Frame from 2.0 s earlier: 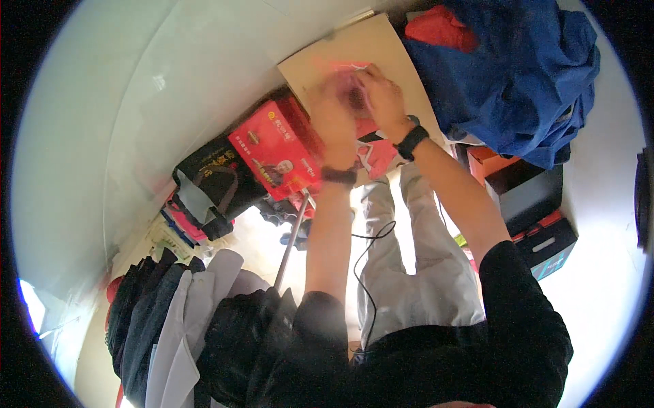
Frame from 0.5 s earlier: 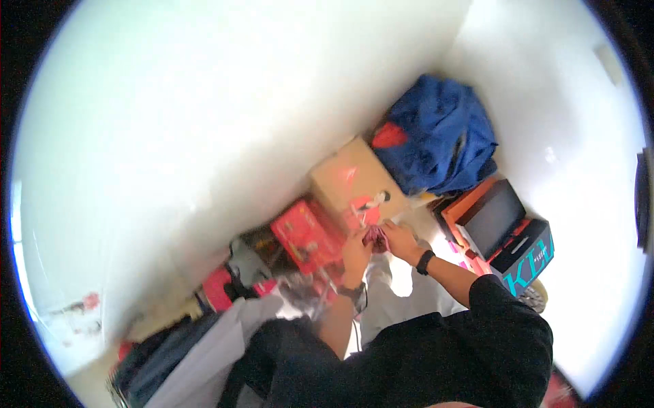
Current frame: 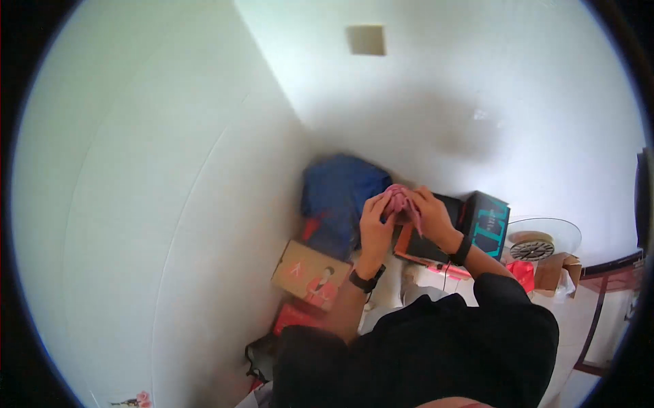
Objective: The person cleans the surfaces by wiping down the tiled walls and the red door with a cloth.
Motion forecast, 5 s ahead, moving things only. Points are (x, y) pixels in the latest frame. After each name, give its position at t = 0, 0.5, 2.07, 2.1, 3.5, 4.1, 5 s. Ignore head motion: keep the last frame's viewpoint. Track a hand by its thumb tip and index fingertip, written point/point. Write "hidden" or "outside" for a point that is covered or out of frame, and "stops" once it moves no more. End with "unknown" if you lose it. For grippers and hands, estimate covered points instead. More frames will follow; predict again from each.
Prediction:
pink cloth: (400, 202) (515, 162) (465, 114) (467, 111) (531, 126) (506, 120) (501, 136)
left hand: (395, 213)/(390, 193) (507, 168)/(517, 150) (459, 113)/(465, 101) (460, 111)/(466, 98) (522, 123)/(531, 113) (495, 124)/(504, 111) (495, 136)/(502, 125)
right hand: (411, 207)/(406, 193) (511, 174)/(523, 156) (469, 122)/(471, 107) (471, 119)/(473, 103) (533, 130)/(538, 117) (512, 127)/(513, 113) (505, 142)/(508, 129)

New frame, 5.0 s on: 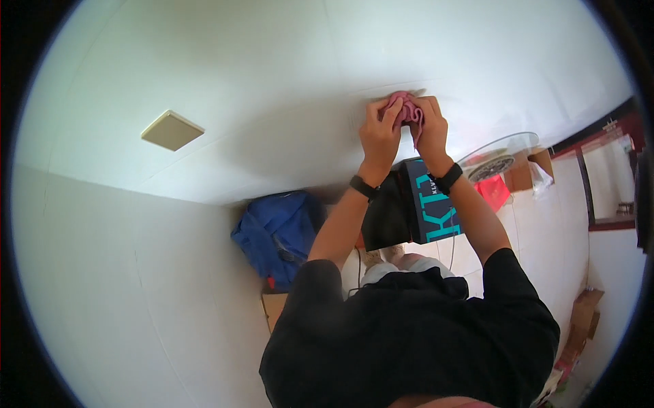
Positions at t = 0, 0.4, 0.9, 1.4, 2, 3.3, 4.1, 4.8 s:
pink cloth: (406, 110) (415, 111) (472, 112) (516, 103) (533, 75) (504, 54) (578, 55) (545, 83)
left hand: (397, 113)/(401, 97) (408, 113)/(414, 96) (467, 113)/(474, 99) (512, 104)/(519, 93) (522, 78)/(532, 63) (499, 57)/(503, 40) (578, 53)/(584, 48) (543, 81)/(547, 73)
right hand: (414, 113)/(410, 97) (423, 115)/(420, 97) (476, 116)/(477, 102) (514, 108)/(517, 94) (536, 78)/(541, 65) (509, 56)/(510, 42) (575, 57)/(580, 50) (547, 84)/(549, 77)

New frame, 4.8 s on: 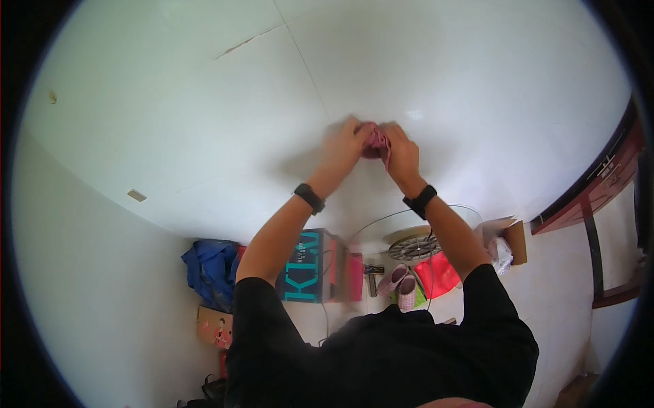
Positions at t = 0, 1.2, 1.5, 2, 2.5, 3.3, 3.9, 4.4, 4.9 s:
pink cloth: (375, 141) (340, 173) (385, 161) (363, 181) (364, 181) (472, 163) (477, 168) (531, 150) (486, 152)
left hand: (367, 139)/(376, 126) (335, 173)/(337, 158) (376, 162)/(381, 148) (355, 184)/(356, 168) (358, 185)/(359, 168) (466, 166)/(473, 148) (472, 168)/(478, 152) (526, 147)/(534, 136) (481, 157)/(488, 142)
right hand: (387, 139)/(383, 129) (350, 170)/(347, 165) (393, 163)/(390, 154) (373, 180)/(368, 172) (373, 182)/(372, 173) (469, 164)/(475, 154) (479, 167)/(478, 157) (524, 149)/(527, 146) (490, 154)/(491, 145)

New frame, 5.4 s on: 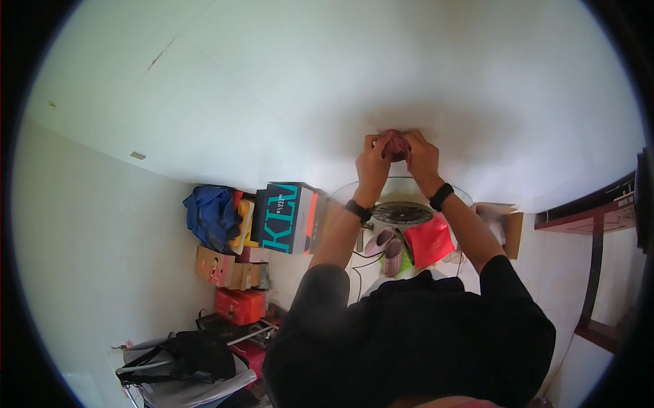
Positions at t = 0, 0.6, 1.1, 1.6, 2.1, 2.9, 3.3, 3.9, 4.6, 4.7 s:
pink cloth: (394, 146) (394, 130) (383, 147) (485, 77) (558, 135) (542, 88) (525, 108) (571, 105) (500, 96) (507, 88)
left hand: (386, 149)/(389, 132) (384, 132)/(383, 117) (376, 146)/(377, 133) (476, 75)/(482, 55) (557, 130)/(564, 121) (529, 94)/(542, 78) (513, 114)/(523, 98) (562, 109)/(574, 95) (487, 100)/(502, 79) (492, 89)/(508, 70)
right hand: (405, 143)/(402, 137) (401, 133)/(397, 122) (393, 142)/(390, 138) (493, 79)/(493, 63) (558, 134)/(560, 127) (549, 95)/(554, 88) (534, 111)/(539, 105) (568, 111)/(572, 103) (505, 98)/(507, 84) (511, 90)/(513, 76)

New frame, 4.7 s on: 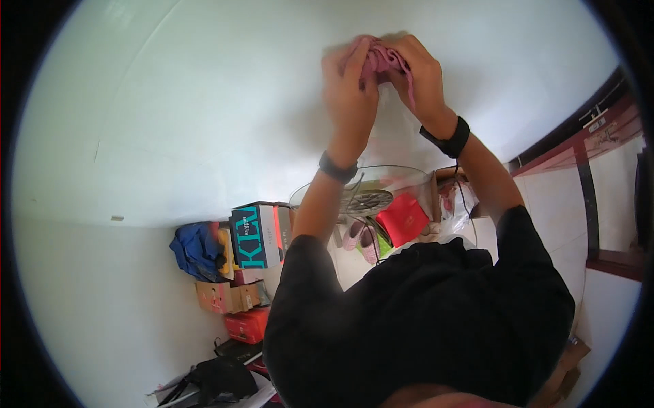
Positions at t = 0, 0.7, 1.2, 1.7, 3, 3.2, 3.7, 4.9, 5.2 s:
pink cloth: (380, 59) (506, 30) (507, 71) (568, 73) (501, 67) (480, 52) outside (501, 110) (465, 129)
left hand: (366, 67)/(370, 41) (491, 31)/(504, 12) (502, 73)/(511, 56) (565, 70)/(573, 60) (495, 69)/(503, 51) (472, 54)/(479, 33) outside (490, 113)/(497, 99) (460, 132)/(466, 120)
right hand: (389, 59)/(382, 44) (508, 34)/(513, 19) (511, 72)/(513, 60) (565, 71)/(568, 67) (509, 69)/(510, 56) (487, 55)/(485, 42) outside (492, 111)/(498, 105) (464, 133)/(468, 124)

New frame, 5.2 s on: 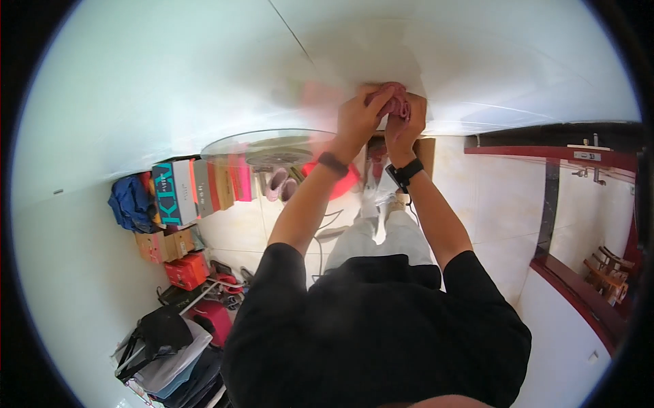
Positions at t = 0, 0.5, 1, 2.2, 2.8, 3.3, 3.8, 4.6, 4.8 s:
pink cloth: (393, 100) (435, 69) (452, 100) (469, 99) (540, 105) (578, 91) (589, 97) (581, 104) (555, 119)
left hand: (386, 103)/(395, 89) (422, 69)/(437, 51) (441, 100)/(452, 88) (456, 101)/(465, 86) (539, 105)/(549, 97) (572, 89)/(587, 82) (585, 96)/(597, 91) (580, 105)/(592, 99) (549, 122)/(560, 107)
right hand: (393, 104)/(399, 94) (438, 73)/(444, 52) (461, 101)/(460, 87) (477, 99)/(476, 87) (529, 102)/(538, 97) (575, 90)/(583, 81) (585, 98)/(593, 90) (572, 102)/(582, 97) (554, 124)/(562, 114)

